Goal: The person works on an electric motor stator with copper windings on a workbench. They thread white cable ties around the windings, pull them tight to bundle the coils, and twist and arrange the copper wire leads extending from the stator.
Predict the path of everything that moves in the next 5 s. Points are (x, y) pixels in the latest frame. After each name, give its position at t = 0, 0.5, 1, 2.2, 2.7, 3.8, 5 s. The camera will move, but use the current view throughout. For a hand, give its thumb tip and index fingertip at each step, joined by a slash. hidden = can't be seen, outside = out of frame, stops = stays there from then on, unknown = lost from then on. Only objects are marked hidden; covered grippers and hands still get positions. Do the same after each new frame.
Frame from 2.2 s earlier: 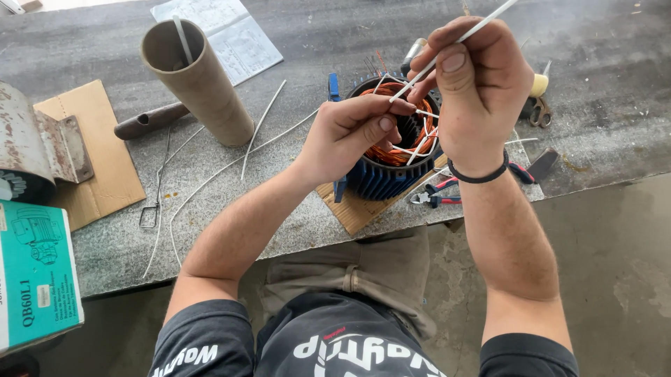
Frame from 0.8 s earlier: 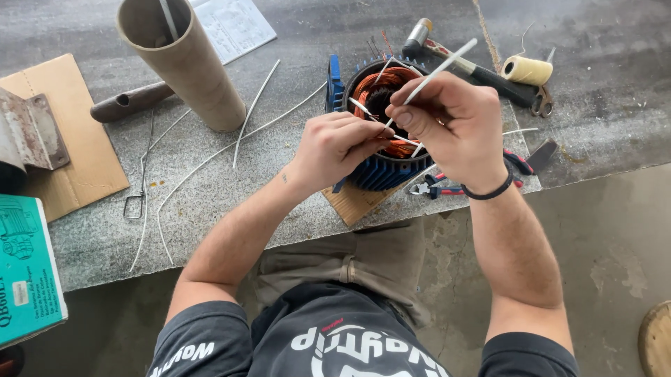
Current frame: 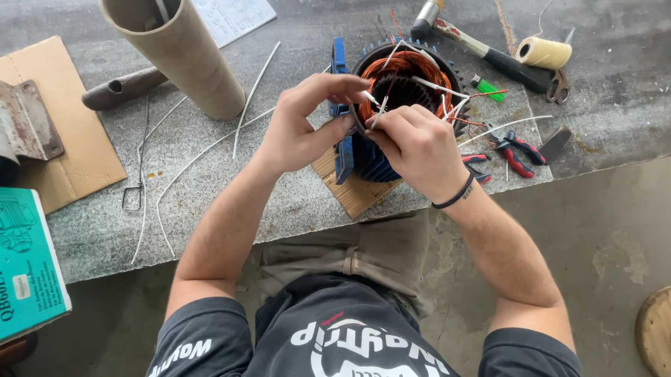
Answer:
white insulating sleeve: (379, 113) (376, 104) (365, 127) (361, 130) (363, 135) (368, 113) (343, 144)
left hand: (348, 121)/(363, 82) (401, 55)/(404, 61) (367, 97)/(370, 98) (361, 88)/(366, 86) (364, 102)/(367, 79) (359, 127)/(358, 105) (339, 146)/(348, 136)
right hand: (372, 134)/(378, 126) (371, 124)/(380, 117) (366, 146)/(373, 142) (354, 151)/(366, 146) (360, 151)/(373, 150) (360, 150)/(364, 136) (362, 141)/(373, 111)

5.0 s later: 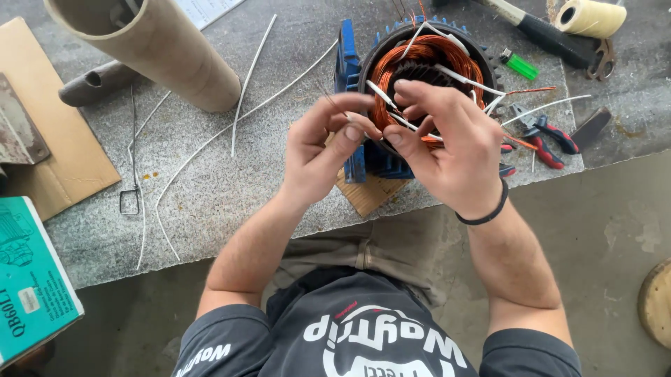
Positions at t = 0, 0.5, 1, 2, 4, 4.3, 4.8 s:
blue motor stator with copper windings: (421, 96) (421, 96) (421, 96) (421, 96) (421, 96) (431, 108) (435, 117)
white insulating sleeve: (362, 124) (358, 116) (358, 145) (351, 141) (384, 104) (392, 92) (394, 115)
left hand: (358, 126)/(368, 112) (333, 87)/(345, 69) (343, 119)/(367, 88) (332, 127)/(336, 91) (384, 131)/(373, 88) (390, 134)/(384, 120) (393, 156)/(389, 129)
right hand: (389, 124)/(406, 86) (394, 113)/(383, 98) (366, 81)/(332, 63) (385, 81)/(383, 63) (407, 41)/(399, 37) (404, 84)/(396, 70) (412, 80)/(403, 75)

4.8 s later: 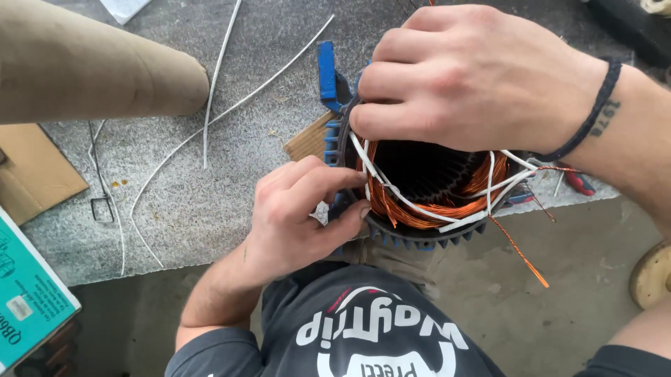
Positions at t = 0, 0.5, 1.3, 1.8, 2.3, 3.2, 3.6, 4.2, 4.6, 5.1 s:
blue motor stator with copper windings: (421, 165) (429, 168) (408, 155) stops
white insulating sleeve: (366, 162) (367, 206) (336, 136) (350, 126) (368, 103) (383, 95) (378, 86) (362, 108) (352, 134) (342, 196)
left hand: (364, 204)/(358, 179) (366, 202)/(358, 172) (346, 206)/(352, 162) (347, 197)/(355, 167) (351, 176)/(365, 131) (350, 177)/(362, 131) (348, 179)/(359, 134) (346, 182)/(355, 146) (350, 181)/(365, 145) (346, 186)/(359, 152)
right hand: (393, 118)/(380, 111) (401, 129)/(379, 121) (385, 113)/(370, 102) (397, 108)/(368, 81) (413, 90)/(409, 82) (433, 86)/(411, 68) (437, 63)/(424, 49) (443, 92)/(429, 41) (407, 109)/(416, 86) (398, 114)/(384, 85)

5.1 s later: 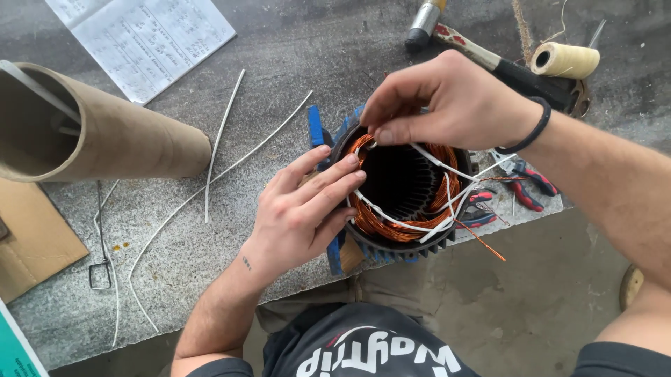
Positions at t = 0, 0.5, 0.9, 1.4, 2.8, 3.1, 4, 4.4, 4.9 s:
blue motor stator with copper windings: (398, 186) (398, 186) (398, 186) (398, 186) (398, 186) (407, 174) (382, 182) (372, 182) (360, 180)
white insulating sleeve: (359, 153) (353, 156) (349, 158) (330, 165) stops
wooden board: (349, 253) (349, 253) (349, 253) (349, 253) (349, 253) (349, 253) (370, 245) (358, 243) (344, 239)
red and blue cutting pliers: (474, 212) (474, 212) (474, 212) (474, 212) (474, 212) (474, 212) (485, 253) (527, 229) (527, 229)
long white insulating sleeve: (495, 164) (495, 164) (495, 164) (495, 164) (495, 164) (495, 164) (495, 164) (495, 164) (544, 212)
left hand: (352, 209)/(359, 175) (353, 211)/(360, 178) (348, 211)/(347, 171) (353, 142)/(366, 126) (358, 275)/(310, 202) (372, 242)/(325, 183) (316, 229)/(304, 148) (303, 228)/(307, 160) (281, 229)/(289, 166)
right hand: (384, 136)/(370, 119) (357, 164)/(361, 156) (469, 148)/(459, 105) (456, 272)/(448, 268) (444, 238)/(458, 214) (425, 227)/(452, 186) (401, 269)/(418, 242) (439, 243)/(443, 231) (384, 255)/(409, 213)

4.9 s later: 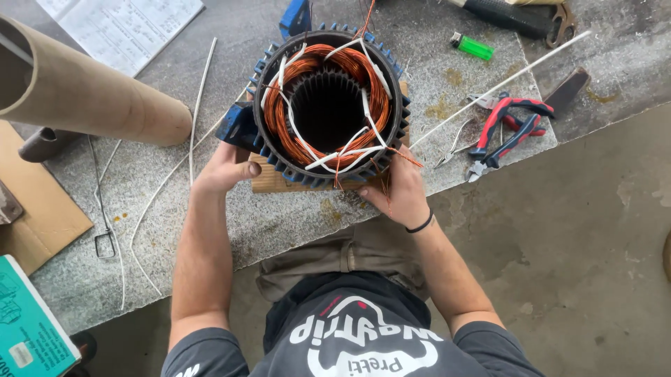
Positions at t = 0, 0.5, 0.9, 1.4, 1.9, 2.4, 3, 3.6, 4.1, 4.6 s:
blue motor stator with copper windings: (325, 110) (331, 121) (324, 113) (327, 116) (329, 114) (329, 107) (318, 96) (311, 101) (311, 109) (311, 109)
wooden board: (320, 176) (306, 185) (317, 185) (322, 189) (324, 188) (248, 136) stops
long white insulating sleeve: (495, 89) (468, 108) (468, 108) (468, 108) (468, 108) (468, 108) hidden hidden hidden hidden
left hand: (256, 169)/(261, 112) (259, 191)/(265, 142) (265, 189)/(257, 137) (271, 185)/(269, 146) (275, 182)/(273, 154) (313, 180)/(319, 168) (349, 172)/(337, 137) (343, 154)/(348, 124) (352, 147)/(353, 118) (343, 119)/(350, 81)
right hand: (361, 189)/(382, 143) (366, 195)/(389, 155) (391, 210)/(404, 172) (381, 165)/(382, 141) (389, 161)/(390, 138) (379, 149)/(376, 128) (380, 122)/(367, 109) (378, 119)/(372, 112) (379, 110)/(354, 102) (378, 102)/(388, 86)

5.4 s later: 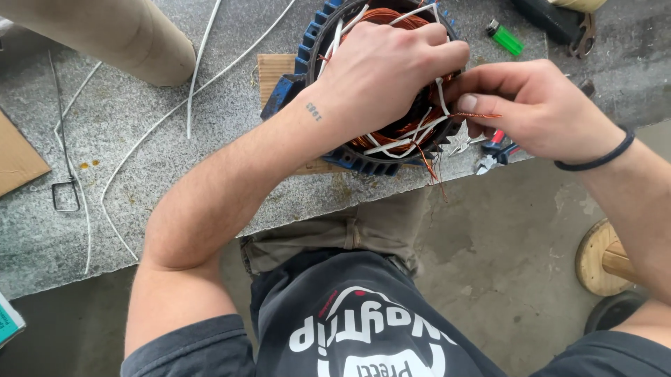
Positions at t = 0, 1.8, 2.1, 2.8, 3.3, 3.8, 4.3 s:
right hand: (465, 103)/(447, 98) (424, 117)/(422, 78) (421, 99)/(417, 83) (426, 107)/(421, 97) (439, 114)/(437, 97) (419, 172)/(415, 157) (419, 174)/(429, 160)

